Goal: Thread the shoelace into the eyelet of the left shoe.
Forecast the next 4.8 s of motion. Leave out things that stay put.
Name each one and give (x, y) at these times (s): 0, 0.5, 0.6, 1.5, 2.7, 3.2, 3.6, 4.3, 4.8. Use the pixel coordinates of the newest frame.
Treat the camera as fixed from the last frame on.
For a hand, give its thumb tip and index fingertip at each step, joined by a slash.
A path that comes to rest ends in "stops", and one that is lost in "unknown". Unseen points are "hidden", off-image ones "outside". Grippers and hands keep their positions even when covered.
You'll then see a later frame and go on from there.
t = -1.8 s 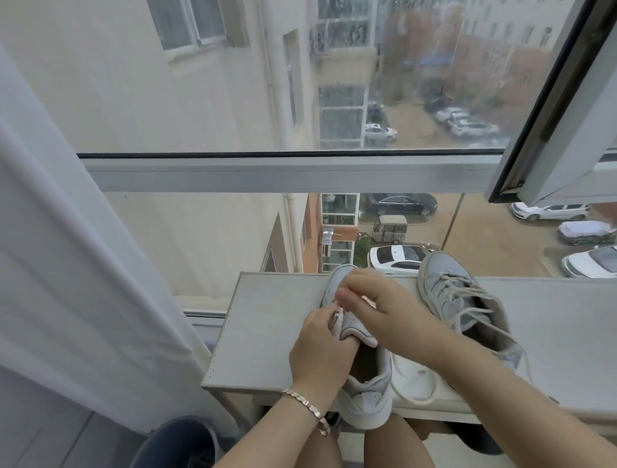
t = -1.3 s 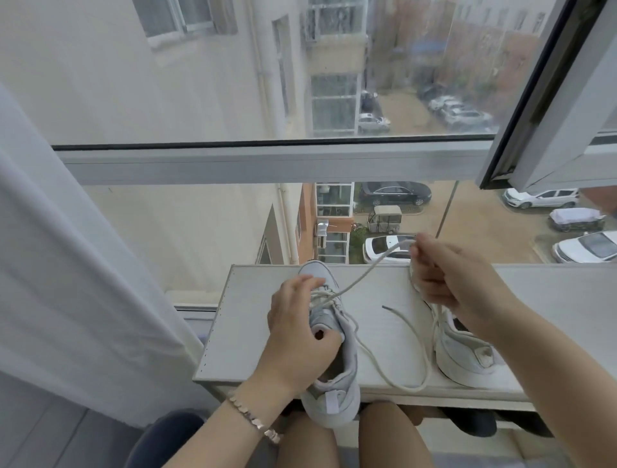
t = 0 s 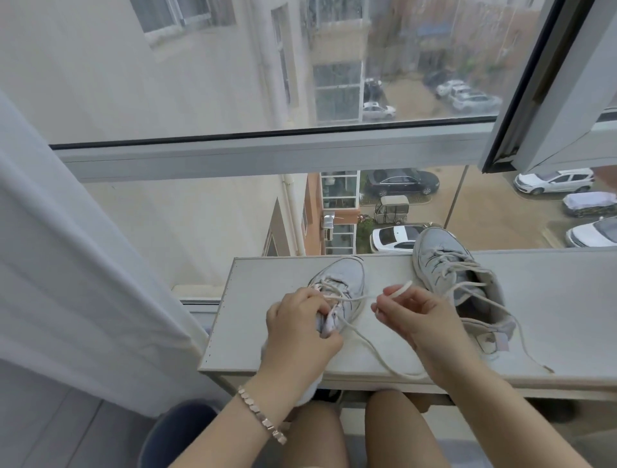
off-white shoelace: (362, 304) (353, 302) (353, 303) (348, 305) (348, 302) (349, 303) (351, 305) (349, 306) (346, 306)
right hand: (375, 300)/(379, 298) (342, 308)/(346, 310) (342, 308)/(348, 308) (335, 315)/(340, 310) (345, 307)/(349, 306) (343, 313)/(345, 307) (337, 314)/(341, 309) (342, 312)/(337, 327) (343, 321)/(346, 324)

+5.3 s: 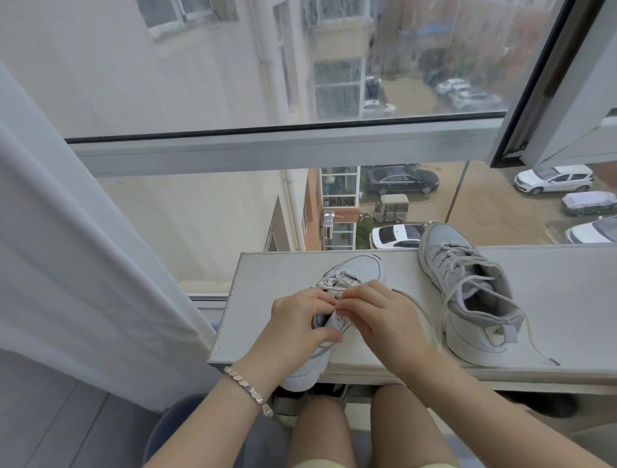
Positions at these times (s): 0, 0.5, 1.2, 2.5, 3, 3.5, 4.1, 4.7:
light grey sneaker: (329, 317) (314, 298) (310, 299) (331, 318) (331, 318) (331, 318) (329, 319) (335, 322)
off-white shoelace: (343, 286) (365, 298) (354, 288) (337, 280) (327, 279) (312, 279) (306, 279) (318, 288)
left hand: (345, 332)/(346, 311) (333, 294)/(330, 308) (334, 289)/(334, 299) (299, 243)/(305, 244) (304, 246)/(321, 281) (284, 255)/(296, 264) (289, 285)/(290, 281) (317, 294)/(312, 290)
right hand: (339, 305)/(340, 305) (401, 292)/(409, 312) (399, 253)/(413, 298) (354, 285)/(354, 312) (333, 260)/(327, 278) (313, 282)/(316, 293) (296, 289)/(323, 292) (327, 303)/(334, 312)

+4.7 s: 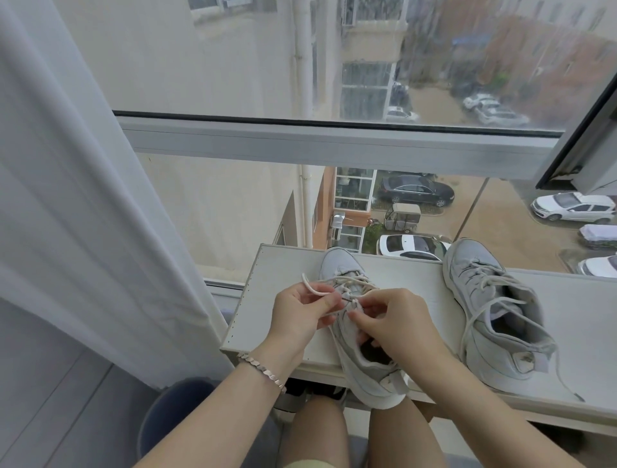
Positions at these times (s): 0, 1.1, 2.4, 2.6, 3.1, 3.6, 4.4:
off-white shoelace: (342, 290) (342, 294) (347, 291) (346, 289) (347, 291) (338, 294) (368, 287)
left hand: (340, 295)/(336, 290) (336, 309)/(327, 301) (342, 300)/(345, 296) (341, 296)/(346, 295) (343, 298)/(351, 299) (339, 302)/(344, 299) (352, 311)/(340, 280)
right hand: (351, 306)/(356, 316) (355, 314)/(347, 309) (350, 328)/(348, 310) (348, 329)/(346, 313) (350, 329)/(346, 313) (347, 304)/(349, 309) (414, 285)/(417, 302)

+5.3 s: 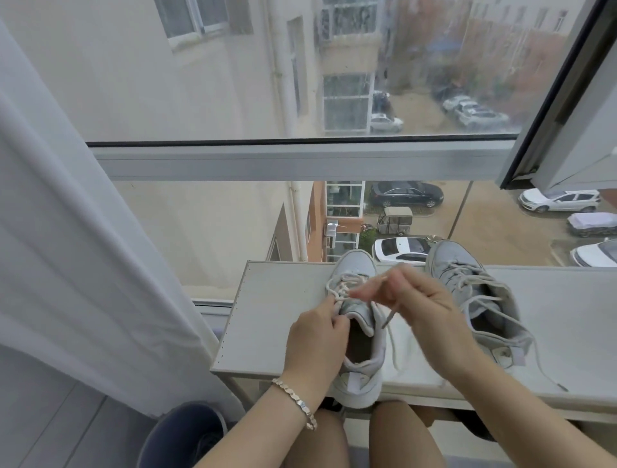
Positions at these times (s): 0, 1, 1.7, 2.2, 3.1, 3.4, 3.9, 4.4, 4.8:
light grey sneaker: (356, 327) (338, 321) stops
off-white shoelace: (351, 289) (371, 279) (366, 305) (374, 309) (368, 300) (362, 300) (364, 304) (362, 307) (360, 299)
left hand: (335, 310)/(340, 316) (362, 310)/(346, 317) (362, 307)/(353, 323) (358, 315)/(358, 323) (361, 310)/(353, 322) (356, 305)/(355, 321) (366, 310)/(350, 319) (367, 320)/(358, 319) (359, 322)/(361, 321)
right hand: (384, 272)/(367, 297) (445, 258)/(448, 279) (346, 330)/(365, 336) (409, 316)/(400, 324) (397, 306)/(384, 291) (387, 292)/(378, 281) (370, 308)/(370, 298) (361, 319)/(363, 312) (357, 313)/(351, 311)

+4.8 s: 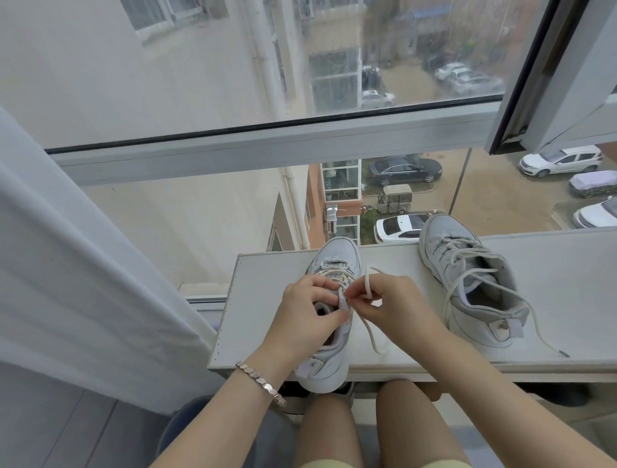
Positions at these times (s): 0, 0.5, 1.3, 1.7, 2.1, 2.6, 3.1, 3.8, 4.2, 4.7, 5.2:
off-white shoelace: (350, 284) (350, 284) (348, 282) (348, 287) (326, 286) (322, 284) (346, 288) (337, 306) (316, 296) (317, 293) (319, 288)
left hand: (350, 307)/(352, 306) (337, 301)/(347, 302) (341, 297)/(343, 296) (323, 294)/(334, 297) (272, 267)/(277, 274) (288, 290)/(292, 289) (346, 291)/(341, 290) (340, 235)/(359, 259) (276, 276)/(283, 275) (309, 298)/(322, 290) (310, 294)/(313, 297)
right hand: (348, 298)/(342, 296) (344, 295)/(356, 298) (344, 298)/(348, 299) (334, 309)/(346, 294) (340, 304)/(352, 294) (345, 299)/(357, 300) (353, 294)/(372, 313) (334, 263)/(334, 289) (348, 295)/(349, 318) (317, 299)/(316, 303) (327, 306)/(318, 311)

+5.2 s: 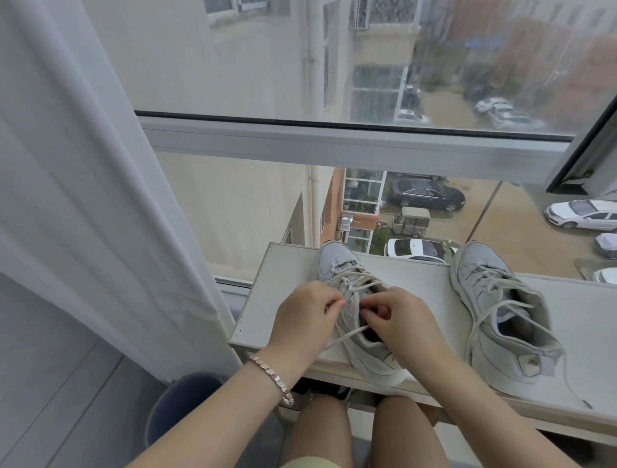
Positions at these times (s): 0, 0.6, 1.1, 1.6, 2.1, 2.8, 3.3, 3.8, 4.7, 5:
light grey sneaker: (359, 314) (360, 313) (361, 312) (372, 311) (367, 308) (373, 325) stops
off-white shoelace: (353, 288) (353, 285) (359, 281) (379, 285) (367, 281) (373, 300) (375, 306) (375, 304) (372, 306) (370, 315)
left hand: (344, 292)/(345, 296) (352, 305)/(354, 304) (364, 307)/(358, 297) (363, 303)/(348, 278) (356, 301)/(354, 280) (362, 276)/(363, 277) (360, 272)/(357, 279) (379, 298)/(372, 287) (367, 285)/(368, 290) (366, 286)/(363, 284)
right hand: (357, 307)/(347, 310) (350, 302)/(343, 298) (367, 297)/(360, 305) (446, 274)/(449, 278) (370, 296)/(375, 292) (377, 267)/(385, 273) (376, 278)/(380, 286) (368, 295)/(371, 285) (371, 286)/(373, 288) (371, 300)/(380, 298)

